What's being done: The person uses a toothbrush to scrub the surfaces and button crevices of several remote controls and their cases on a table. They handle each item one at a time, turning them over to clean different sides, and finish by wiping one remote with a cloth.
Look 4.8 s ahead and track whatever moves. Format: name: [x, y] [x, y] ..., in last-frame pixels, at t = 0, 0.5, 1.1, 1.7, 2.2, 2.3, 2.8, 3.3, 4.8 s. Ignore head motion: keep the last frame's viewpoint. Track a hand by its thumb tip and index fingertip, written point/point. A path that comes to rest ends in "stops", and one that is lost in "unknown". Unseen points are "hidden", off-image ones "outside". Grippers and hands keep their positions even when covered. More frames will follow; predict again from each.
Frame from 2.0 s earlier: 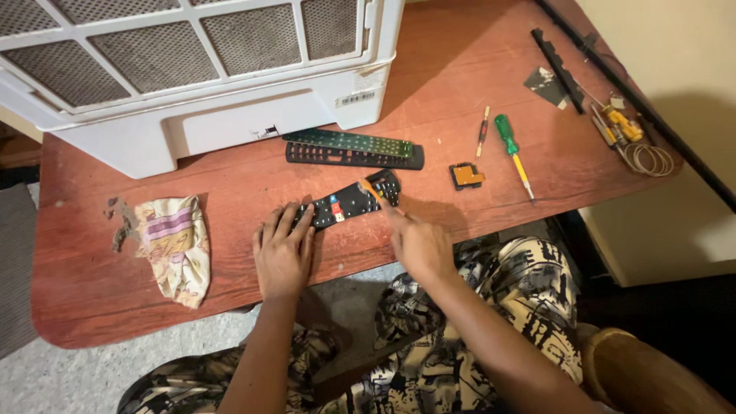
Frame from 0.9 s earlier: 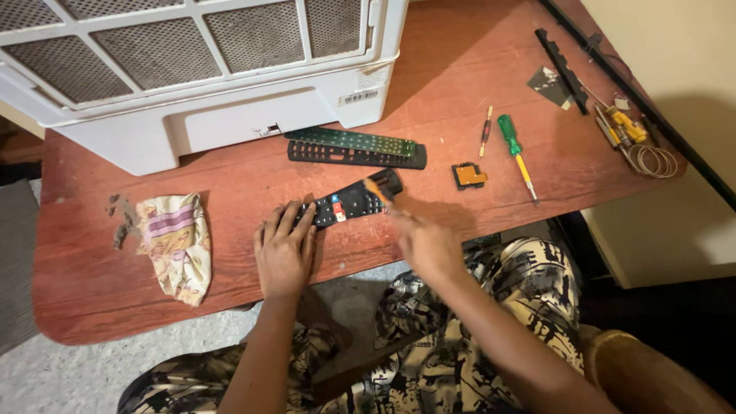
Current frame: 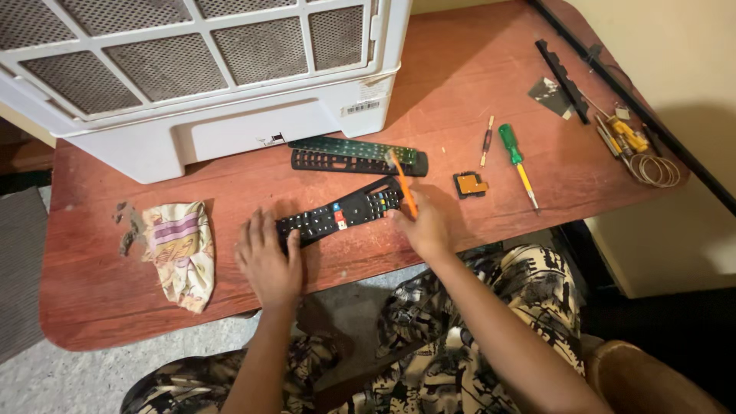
orange toothbrush: [404, 184] [398, 179] [361, 236] [355, 250] [350, 241] [350, 240] [352, 244] [358, 248] [344, 263]
black rubber remote keypad: [340, 216] [340, 214] [340, 224] [346, 255] [335, 241] [337, 238] [337, 240] [343, 243] [351, 241]
black remote back case: [357, 193] [357, 193] [357, 193] [357, 193] [329, 212] stops
left hand: [295, 229]/[269, 209] [290, 228]/[271, 204] [287, 258]/[289, 244] [293, 284]/[307, 278] [274, 259]/[284, 246] [278, 263]/[293, 233] [481, 338]/[507, 312] [159, 271]/[136, 241] [277, 261]/[266, 239]
right hand: [390, 212]/[409, 192] [389, 205]/[403, 180] [408, 244]/[390, 216] [397, 255]/[372, 237] [387, 248]/[363, 230] [385, 246]/[364, 228] [390, 247]/[366, 230] [395, 254]/[376, 235] [376, 291]/[359, 266]

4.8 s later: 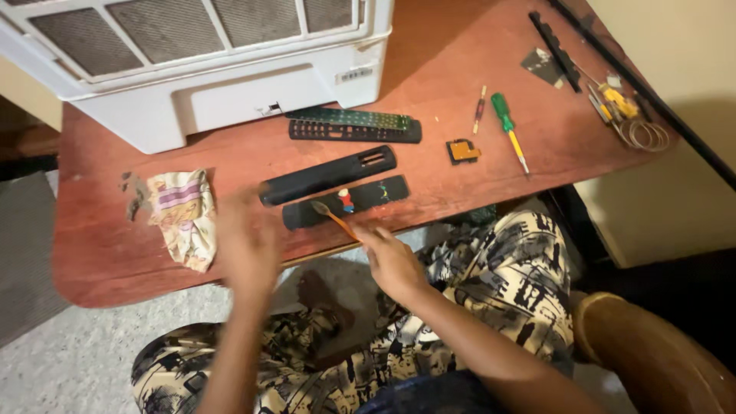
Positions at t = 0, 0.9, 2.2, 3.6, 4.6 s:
orange toothbrush: [339, 222] [322, 223] [322, 226] [332, 209] [320, 222]
left hand: [274, 214]/[263, 193] [306, 217]/[290, 196] stops
right hand: [370, 248]/[353, 225] [366, 256]/[339, 228] [351, 255]/[334, 226] [357, 242]/[344, 210] [346, 251]/[332, 223]

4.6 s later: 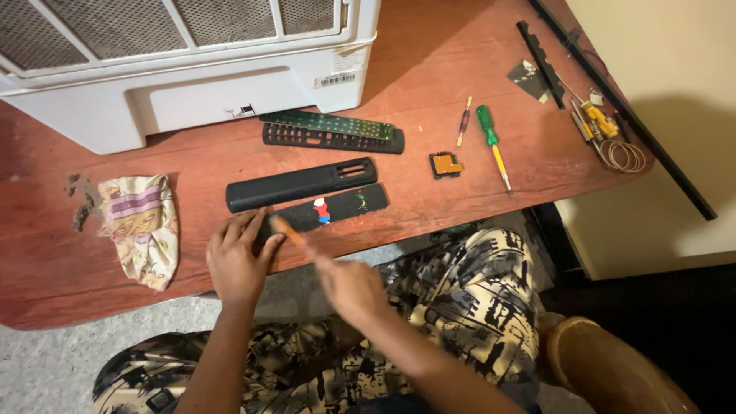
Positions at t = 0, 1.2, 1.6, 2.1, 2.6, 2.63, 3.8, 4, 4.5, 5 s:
orange toothbrush: [296, 238] [291, 239] [296, 239] [347, 214] [369, 211] [369, 209] [371, 207] [368, 206] [355, 204] [362, 206]
left hand: [283, 237]/[262, 209] [282, 236]/[263, 209] [283, 235]/[262, 210] [286, 234]/[272, 204] [343, 258]/[325, 214] [342, 258]/[325, 213] [342, 266]/[328, 213] stops
right hand: [321, 270]/[307, 240] [318, 266]/[303, 244] [330, 267]/[314, 239] [370, 249]/[362, 220] [391, 242]/[380, 217] [390, 242]/[379, 217] [388, 237]/[380, 211] [388, 240]/[379, 213] [376, 238]/[365, 213] [382, 239]/[373, 219]

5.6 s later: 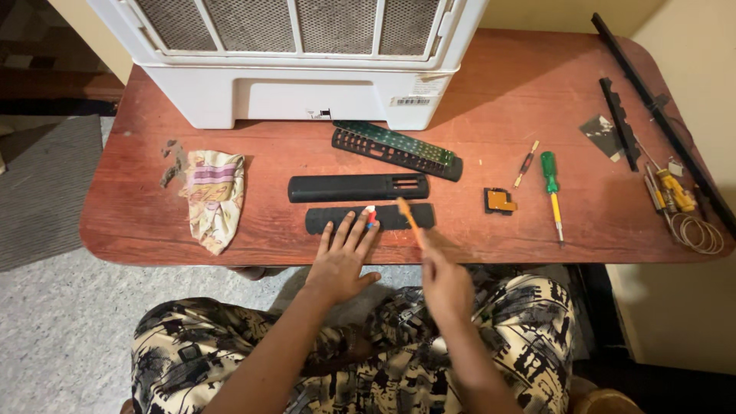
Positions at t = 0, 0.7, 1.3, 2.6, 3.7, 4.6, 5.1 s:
orange toothbrush: [412, 222] [372, 202] [392, 211] [401, 210] [411, 204] [431, 207] [394, 191]
black rubber remote keypad: [370, 219] [369, 215] [369, 215] [371, 214] [371, 214] [372, 182] [358, 232]
left hand: [380, 277]/[375, 223] [334, 228]/[326, 203] [334, 226]/[320, 203] [336, 229]/[323, 203] [336, 228]/[321, 202] [365, 180]/[366, 171] [353, 214]/[352, 196]
right hand: [427, 257]/[423, 242] [399, 205]/[391, 197] [411, 216]/[412, 209] [416, 217]/[418, 210] [427, 213]/[428, 208] [436, 216]/[443, 215] [419, 228]/[411, 196]

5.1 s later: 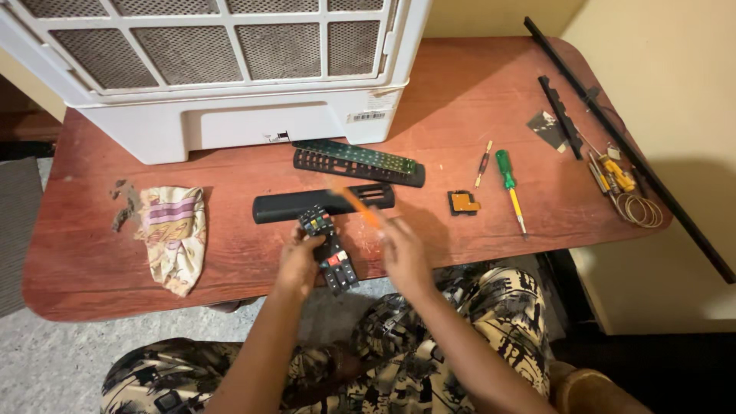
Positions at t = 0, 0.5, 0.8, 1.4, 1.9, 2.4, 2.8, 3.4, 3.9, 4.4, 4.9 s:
orange toothbrush: [361, 208] [344, 228] [355, 224] [302, 245] [302, 248] [302, 254] [296, 237] [294, 236] [290, 228] [302, 244] [305, 240]
black rubber remote keypad: [330, 253] [334, 255] [333, 258] [327, 256] [328, 253] [326, 250] [325, 246] [327, 242] [327, 242] [319, 241] [315, 232]
left hand: [323, 235]/[320, 217] [322, 235]/[324, 223] [322, 237]/[324, 223] [284, 227]/[301, 212] [286, 234]/[300, 217] [283, 230]/[298, 215] [281, 230]/[297, 212] [282, 229]/[292, 212] [286, 231]/[294, 212] [289, 225]/[291, 211] [287, 225]/[292, 216]
right hand: [389, 242]/[378, 211] [388, 244]/[357, 224] [390, 235]/[367, 217] [322, 289]/[318, 248] [322, 292]/[313, 254] [327, 302]/[315, 261] [316, 280]/[307, 242] [318, 275]/[303, 239] [309, 269]/[298, 231] [332, 290]/[317, 251] [332, 283]/[319, 243]

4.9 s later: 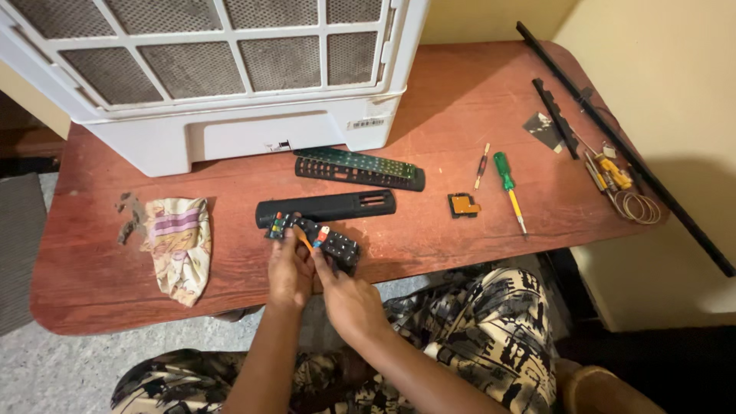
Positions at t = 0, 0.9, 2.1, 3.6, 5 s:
black rubber remote keypad: [317, 237] [314, 235] [304, 242] [289, 228] [298, 234]
left hand: [290, 231]/[294, 222] [285, 235]/[287, 220] [277, 236]/[296, 220] [271, 237]/[277, 229] [298, 236]/[313, 239]
right hand: [336, 287]/[322, 248] [333, 289]/[320, 247] [329, 296]/[309, 255] [332, 300]/[317, 259] [324, 274]/[316, 239]

